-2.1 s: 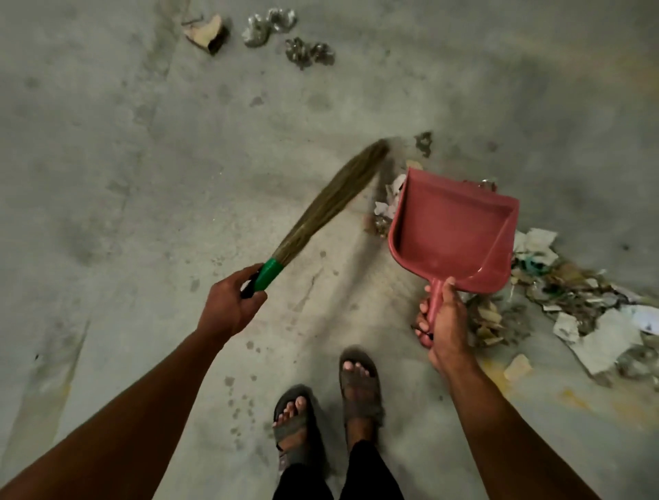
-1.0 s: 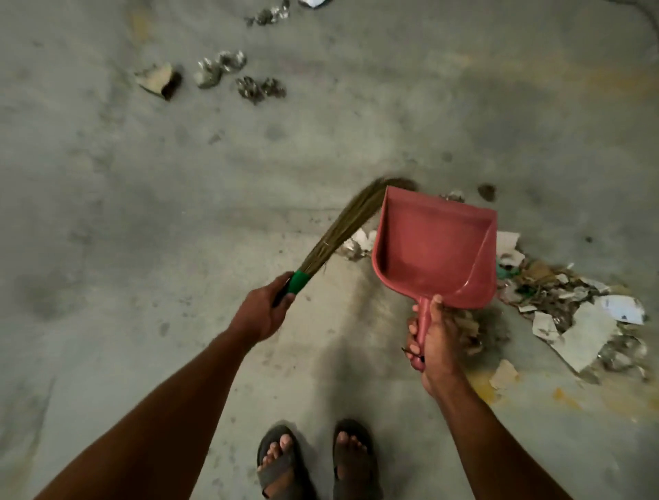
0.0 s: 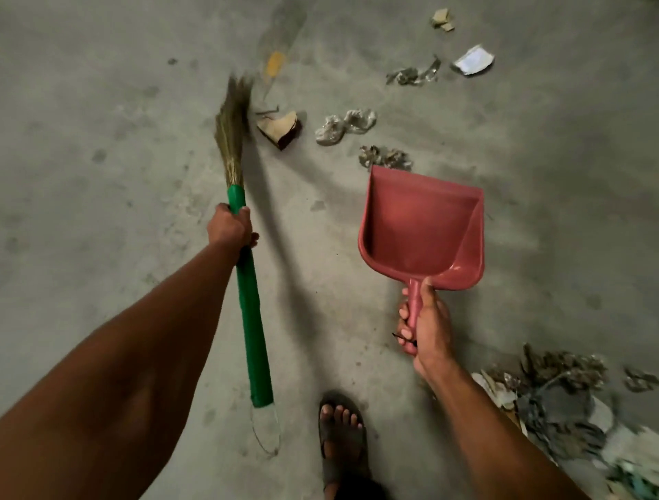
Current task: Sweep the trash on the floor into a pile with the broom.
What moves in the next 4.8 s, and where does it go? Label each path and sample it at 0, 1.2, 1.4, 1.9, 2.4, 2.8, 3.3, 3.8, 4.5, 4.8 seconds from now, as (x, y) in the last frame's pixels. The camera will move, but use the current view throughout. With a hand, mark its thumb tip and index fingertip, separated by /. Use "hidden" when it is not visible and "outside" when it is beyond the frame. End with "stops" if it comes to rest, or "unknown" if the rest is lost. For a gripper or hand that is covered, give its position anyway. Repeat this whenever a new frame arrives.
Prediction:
grass broom with green handle: (236, 188) (332, 114) (346, 122) (328, 36) (372, 17) (413, 43) (476, 1) (482, 83) (440, 84) (462, 131)
red plastic dustpan: (423, 229) (480, 141) (477, 132) (482, 45) (502, 37) (525, 39) (561, 59) (584, 83) (566, 116) (585, 145)
white printed paper scrap: (474, 60) (474, 60) (474, 60) (474, 60) (474, 60) (495, 58) (506, 62) (506, 62) (542, 47) (632, 87)
small tan cardboard scrap: (443, 19) (443, 19) (443, 19) (443, 19) (443, 19) (520, 40) (652, 357) stops
left hand: (244, 207)/(235, 213) (327, 131)/(321, 132) (333, 138)/(330, 130) (318, 57)/(312, 50) (363, 33)/(360, 31) (389, 49)/(399, 40) (458, 13)/(459, 5) (451, 78)/(470, 72) (418, 86)/(428, 79) (433, 127)/(449, 120)
right hand: (426, 277)/(405, 293) (475, 184)/(450, 197) (471, 171)/(446, 183) (474, 84)/(446, 100) (495, 70)/(471, 85) (519, 64)/(490, 84) (548, 86)/(519, 97) (569, 109)/(536, 122) (544, 149)/(511, 157) (557, 180)/(524, 184)

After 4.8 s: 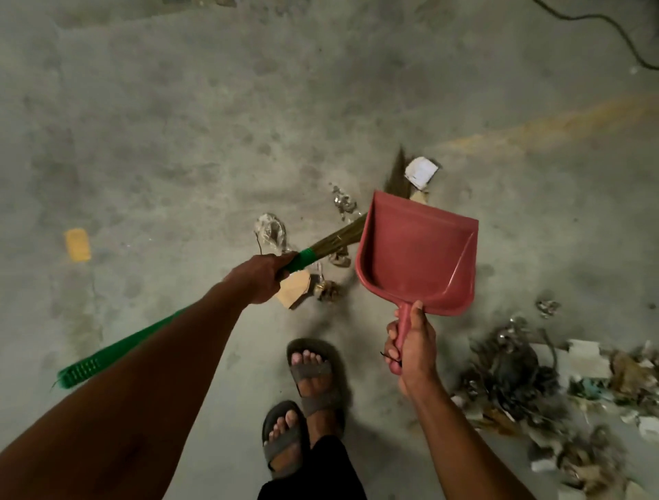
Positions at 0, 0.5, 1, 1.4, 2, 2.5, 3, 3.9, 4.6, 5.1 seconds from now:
grass broom with green handle: (312, 254) (321, 248) (423, 327) (327, 297) (289, 369) (402, 410) (305, 416) (458, 443) (382, 329) (432, 372)
red plastic dustpan: (418, 255) (463, 288) (531, 328) (498, 321) (471, 344) (551, 393) (553, 449) (576, 466) (560, 423) (568, 395)
white printed paper scrap: (420, 172) (470, 206) (621, 315) (573, 283) stops
folded brown cardboard piece: (293, 289) (293, 289) (293, 289) (293, 289) (352, 304) (403, 318) stops
crumpled clear plastic wrap: (271, 233) (271, 233) (271, 233) (271, 233) (308, 243) hidden hidden hidden hidden hidden
left hand: (286, 270)/(294, 248) (306, 268)/(306, 249) (393, 342)/(406, 319) (309, 333)/(309, 302) (281, 404)/(276, 376) (378, 443)/(382, 407) (305, 466)/(288, 435) (453, 455)/(450, 443) (384, 365)/(365, 349) (408, 396)/(411, 376)
right hand: (417, 301)/(395, 316) (462, 336)/(437, 349) (531, 380)/(502, 391) (503, 374)/(477, 389) (484, 396)/(461, 414) (556, 447)/(526, 462) outside outside (563, 480)/(529, 490) (562, 444)/(531, 451)

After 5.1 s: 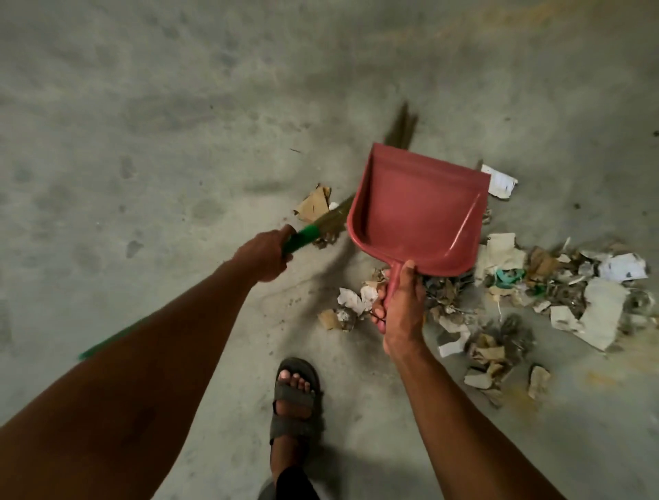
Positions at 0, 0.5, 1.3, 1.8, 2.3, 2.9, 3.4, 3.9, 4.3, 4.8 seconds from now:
grass broom with green handle: (315, 230) (243, 249) (360, 354) (317, 424) (434, 427) (557, 438) (624, 441) (645, 438) outside outside
red plastic dustpan: (419, 210) (447, 268) (524, 379) (565, 367) (599, 409) outside outside outside outside outside
pile of paper, cardboard and plastic scraps: (510, 294) (510, 294) (510, 294) (510, 294) (508, 263) (526, 269) (547, 295) (566, 311) stops
folded brown cardboard piece: (313, 203) (313, 212) (383, 222) (423, 229) (423, 229) (469, 213) (505, 200) (492, 193) stops
left hand: (288, 253)/(295, 235) (230, 294)/(223, 267) (339, 398)/(337, 363) (321, 476)/(300, 441) (441, 470)/(417, 435) (555, 488)/(538, 450) (626, 497)/(610, 460) outside/(642, 469) outside outside
right hand: (410, 260)/(386, 274) (428, 321)/(403, 333) (509, 438)/(477, 446) (565, 425)/(532, 438) (601, 462)/(575, 475) outside outside outside outside outside

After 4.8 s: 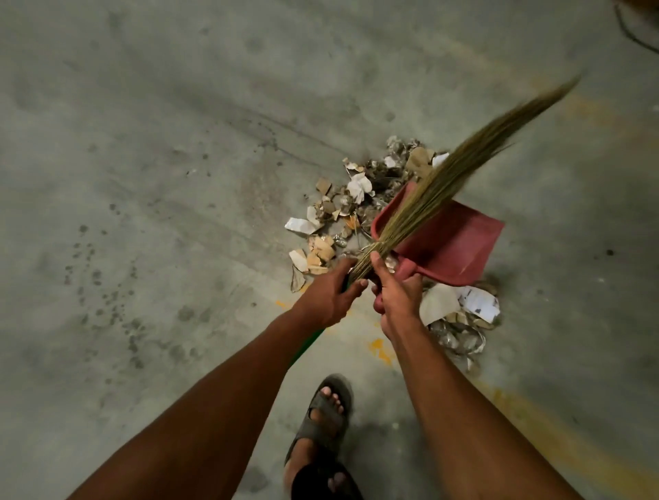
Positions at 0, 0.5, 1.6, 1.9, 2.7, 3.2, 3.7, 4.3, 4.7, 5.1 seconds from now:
grass broom with green handle: (348, 280) (277, 316) (358, 337) (393, 334) (366, 396) (445, 382) (466, 374) (438, 421) (411, 339) (430, 299)
red plastic dustpan: (441, 237) (458, 258) (467, 295) (489, 286) (518, 315) (548, 333) (603, 320) (627, 370) (605, 368) (606, 339)
pile of paper, cardboard and plastic scraps: (371, 211) (371, 211) (412, 235) (425, 235) (446, 266) (455, 265) (465, 260) (465, 260) (451, 247) (437, 232)
left hand: (365, 279)/(361, 261) (286, 313)/(266, 282) (366, 334)/(354, 315) (401, 331)/(389, 307) (375, 391)/(346, 378) (451, 376)/(428, 356) (475, 369)/(453, 340) (447, 422)/(451, 401) (420, 343)/(427, 326) (437, 303)/(433, 279)
right hand: (374, 253)/(386, 261) (438, 294)/(424, 311) (466, 324)/(458, 342) (484, 317)/(472, 338) (517, 350)/(507, 366) (546, 367)/(534, 382) (592, 355)/(576, 368) (609, 402)/(588, 406) (587, 401)/(568, 407) (587, 373)/(570, 381)

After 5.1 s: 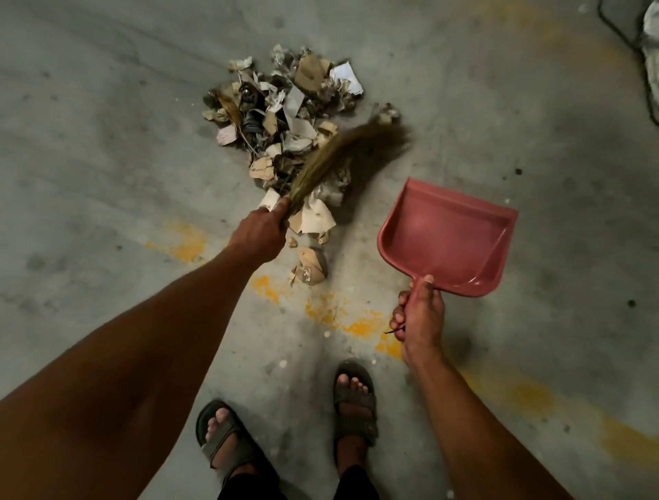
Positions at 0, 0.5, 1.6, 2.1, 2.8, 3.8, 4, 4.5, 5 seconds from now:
grass broom with green handle: (280, 216) (261, 294) (231, 209) (323, 250) (372, 237) (432, 137) (413, 129) (460, 127) (455, 132)
red plastic dustpan: (448, 237) (440, 255) (412, 256) (457, 252) (520, 238) (552, 119) (538, 95) (551, 81) (519, 104)
pile of paper, cardboard and plastic scraps: (293, 139) (295, 141) (291, 135) (299, 134) (299, 134) (299, 134) (313, 118) (354, 82) (354, 82)
white printed paper scrap: (346, 77) (346, 77) (346, 77) (346, 77) (346, 77) (346, 77) (354, 60) (393, 24) hidden
left hand: (287, 219)/(286, 193) (273, 295)/(284, 268) (239, 211)/(237, 185) (333, 244)/(326, 214) (382, 232)/(364, 213) (443, 145)/(424, 126) (428, 133)/(402, 118) (474, 129)/(450, 117) (465, 136)/(438, 123)
right hand: (428, 278)/(411, 289) (418, 296)/(401, 305) (391, 298)/(374, 307) (433, 293)/(414, 301) (495, 277)/(476, 284) (541, 159)/(517, 168) (532, 137)/(510, 148) (548, 123)/(530, 135) (543, 126)/(539, 152)

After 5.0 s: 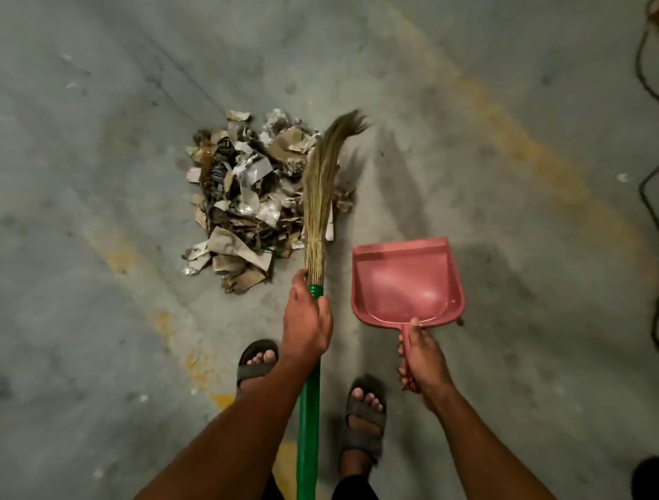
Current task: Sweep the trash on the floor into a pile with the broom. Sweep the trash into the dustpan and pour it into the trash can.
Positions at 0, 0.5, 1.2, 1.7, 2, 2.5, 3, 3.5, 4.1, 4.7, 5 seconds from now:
grass broom with green handle: (315, 288) (260, 242) (219, 221) (236, 243) (233, 259) (210, 256) (219, 277) (222, 308) (218, 360) (321, 437) (443, 491)
red plastic dustpan: (406, 283) (347, 281) (311, 248) (295, 232) (290, 235) (302, 244) (330, 252) (333, 259) (332, 283) (479, 391) (613, 459)
pile of paper, cardboard and plastic scraps: (263, 196) (263, 196) (245, 189) (246, 191) (244, 201) (256, 212) (287, 228) (303, 251) (303, 292) (496, 442) outside
folded brown cardboard piece: (288, 144) (288, 144) (288, 144) (298, 147) (321, 158) (318, 164) stops
left hand: (319, 297)/(306, 271) (266, 237)/(250, 230) (223, 219)/(212, 210) (239, 242)/(234, 232) (234, 257)/(232, 246) (212, 254)/(202, 239) (223, 275)/(213, 258) (226, 308)/(214, 290) (223, 360)/(212, 341) (328, 439)/(321, 412) (452, 492)/(447, 462)
right hand: (415, 318)/(401, 343) (368, 301)/(365, 324) (329, 260)/(331, 282) (308, 241)/(308, 262) (302, 248)/(301, 270) (315, 271)/(315, 293) (348, 286)/(345, 309) (358, 296)/(355, 321) (362, 329)/(357, 355) (501, 464)/(478, 478) outside

